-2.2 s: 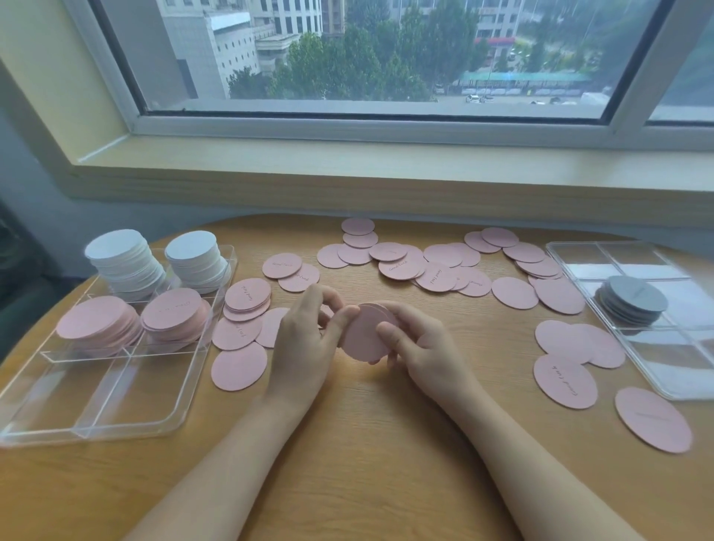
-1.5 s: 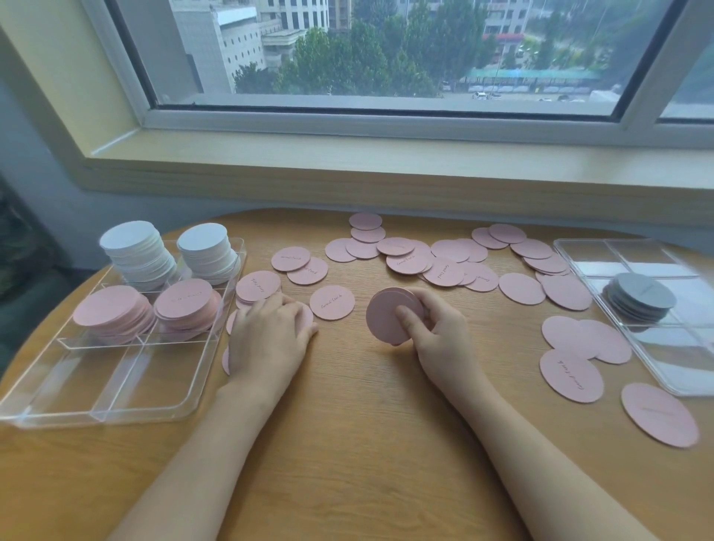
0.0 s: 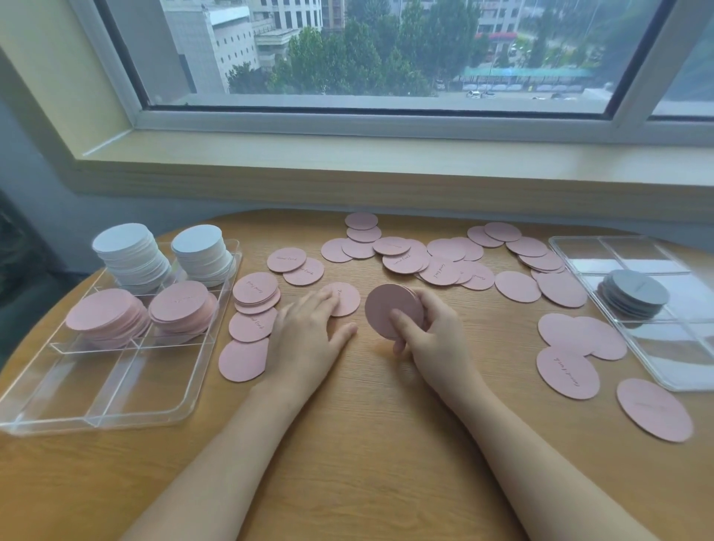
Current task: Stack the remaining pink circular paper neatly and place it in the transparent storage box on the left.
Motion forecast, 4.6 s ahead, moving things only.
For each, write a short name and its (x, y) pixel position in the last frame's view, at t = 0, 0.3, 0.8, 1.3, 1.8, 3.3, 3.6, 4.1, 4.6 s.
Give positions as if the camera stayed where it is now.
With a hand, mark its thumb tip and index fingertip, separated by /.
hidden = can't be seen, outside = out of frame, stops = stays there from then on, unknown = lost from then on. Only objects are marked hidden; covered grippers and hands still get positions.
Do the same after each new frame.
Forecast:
stack of pink paper circles: (394, 311) (398, 308) (382, 318) (377, 324) (383, 321) (371, 323) stops
pink paper circle: (339, 299) (339, 313) (358, 326) hidden hidden hidden hidden hidden hidden
pink paper circle: (255, 288) (255, 288) (255, 288) (255, 288) (271, 293) hidden hidden hidden hidden
pink paper circle: hidden hidden hidden hidden hidden hidden (279, 302) (274, 290) (347, 312)
left hand: (354, 323)/(339, 291) (353, 322)/(342, 311) (342, 296)/(341, 317) (324, 311)/(314, 298) (291, 311)/(271, 292) (321, 298)/(304, 285) (287, 311)/(277, 292) (257, 283)/(263, 289) (334, 307)/(337, 303)
right hand: (394, 313)/(394, 304) (398, 310)/(398, 302) (382, 317)/(375, 308) (391, 319)/(376, 309) (398, 316)/(383, 309) (387, 319)/(373, 306) (391, 316)/(375, 306) (393, 317)/(377, 305) (390, 316)/(372, 301)

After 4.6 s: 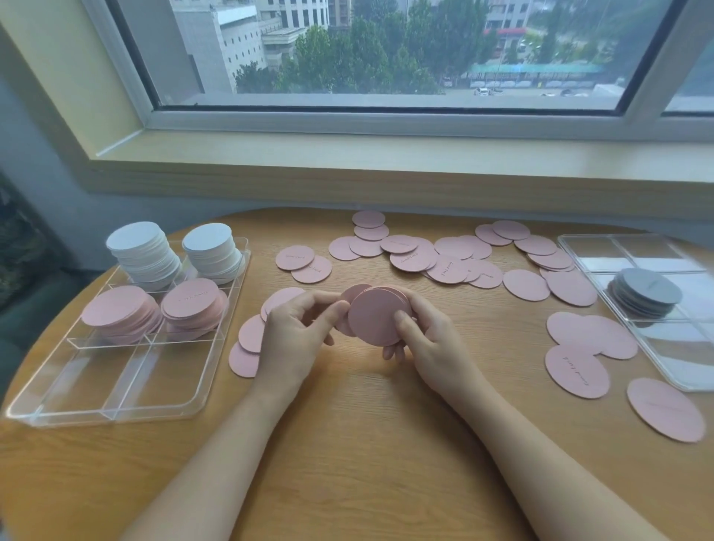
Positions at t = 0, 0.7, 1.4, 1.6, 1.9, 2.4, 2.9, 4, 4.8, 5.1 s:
pink paper circle: (283, 303) (283, 303) (283, 292) (317, 300) (347, 310) hidden hidden hidden hidden hidden
pink paper circle: hidden hidden hidden hidden hidden hidden hidden hidden (297, 338) (323, 334)
left hand: (343, 304)/(345, 300) (304, 310)/(289, 281) (271, 278)/(272, 281) (305, 286)/(307, 282) (332, 301)/(332, 294) (299, 309)/(283, 280) (297, 302)/(295, 286) (279, 316)/(294, 289) (295, 320)/(311, 290) (315, 318)/(315, 291)

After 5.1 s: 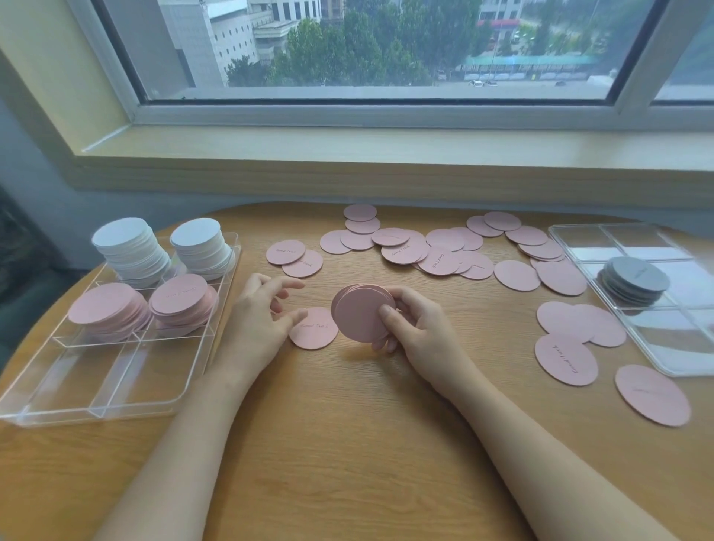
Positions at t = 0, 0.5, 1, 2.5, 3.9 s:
pink paper circle: (314, 328) (316, 325) (334, 304) hidden hidden
left hand: (305, 312)/(305, 284) (316, 337)/(306, 311) (312, 303)/(321, 286) (287, 317)/(280, 308) (246, 324)/(268, 284)

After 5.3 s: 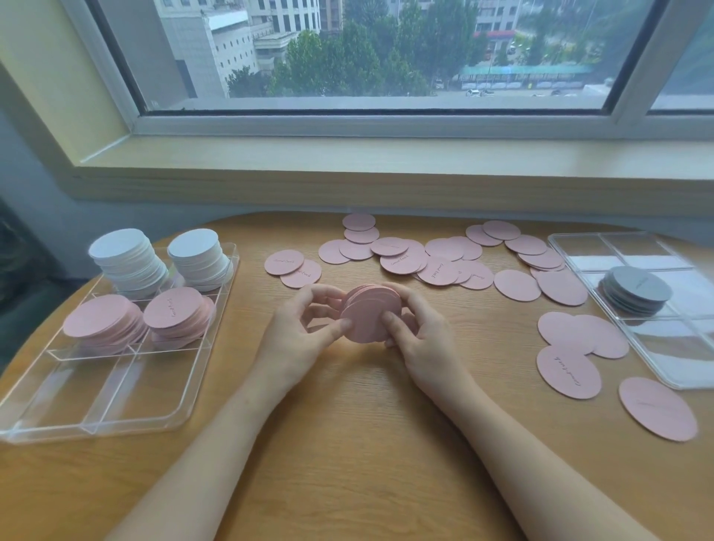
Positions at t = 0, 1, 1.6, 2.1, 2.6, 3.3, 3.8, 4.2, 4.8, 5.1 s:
stack of pink paper circles: (370, 313) (363, 317) (362, 322) (363, 319) (385, 302) (383, 305) (389, 297) stops
pink paper circle: (283, 262) (283, 262) (283, 262) (283, 262) (283, 262) (290, 265) (372, 302) hidden hidden hidden
left hand: (352, 324)/(344, 298) (337, 325)/(351, 286) (338, 336)/(347, 290) (338, 327)/(345, 285) (289, 281)/(285, 256) (287, 271)/(287, 273) (352, 292)/(364, 291) (352, 291)/(363, 291) (319, 282)/(298, 254) (317, 276)/(308, 258)
right hand: (384, 315)/(382, 287) (381, 329)/(375, 282) (380, 336)/(379, 296) (383, 328)/(376, 291) (401, 308)/(392, 295) (398, 310)/(392, 295) (405, 303)/(396, 285) stops

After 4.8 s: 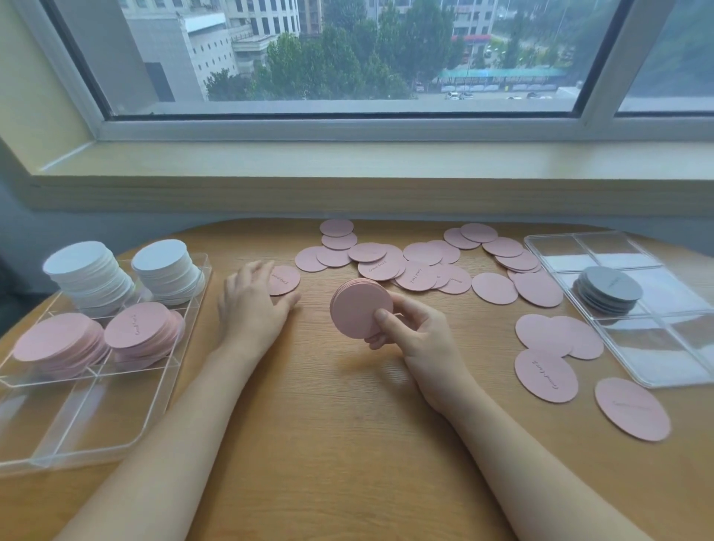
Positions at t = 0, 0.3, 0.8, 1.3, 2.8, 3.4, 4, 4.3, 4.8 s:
stack of pink paper circles: (361, 308) (362, 308) (360, 309) (363, 308) (318, 289) (327, 291) stops
pink paper circle: (280, 280) (285, 279) (316, 278) (348, 305) hidden hidden hidden hidden hidden
pink paper circle: (380, 267) (380, 267) (380, 267) (380, 267) (375, 266) (347, 282) hidden hidden hidden
pink paper circle: hidden hidden hidden hidden hidden hidden (381, 271) (382, 273) (361, 278)
left hand: (295, 291)/(272, 263) (293, 285)/(284, 267) (289, 268)/(298, 271) (322, 304)/(333, 305) (304, 296)/(307, 281) (315, 302)/(313, 279) stops
right hand: (378, 314)/(369, 298) (379, 312)/(371, 298) (376, 315)/(369, 299) (380, 311)/(374, 298) (385, 280)/(388, 276) (366, 282)/(360, 274) (377, 292)/(383, 263) (379, 284)/(382, 279) (382, 264)/(372, 270)

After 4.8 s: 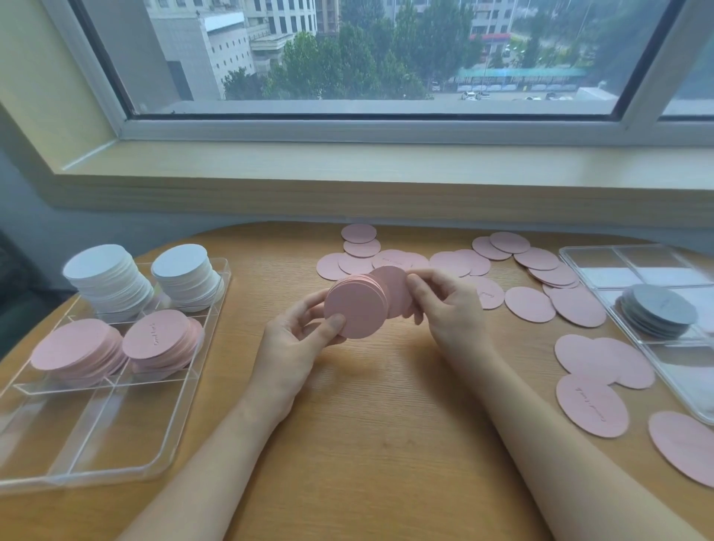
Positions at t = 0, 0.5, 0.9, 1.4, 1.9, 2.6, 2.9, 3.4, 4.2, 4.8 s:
pink paper circle: (389, 291) (368, 300) hidden hidden hidden hidden hidden hidden hidden hidden
pink paper circle: (392, 260) (392, 260) (392, 260) (389, 267) (380, 287) hidden hidden hidden hidden hidden
pink paper circle: hidden hidden hidden hidden hidden (408, 268) (407, 275) (391, 281) hidden hidden
right hand: (413, 277)/(402, 283) (388, 290)/(367, 288) (403, 287)/(407, 262) (400, 274)/(403, 284) (402, 275)/(392, 269) (402, 281)/(396, 260) (401, 283)/(407, 265) (412, 262)/(399, 269) (398, 280)/(409, 255) (433, 247)/(425, 254)

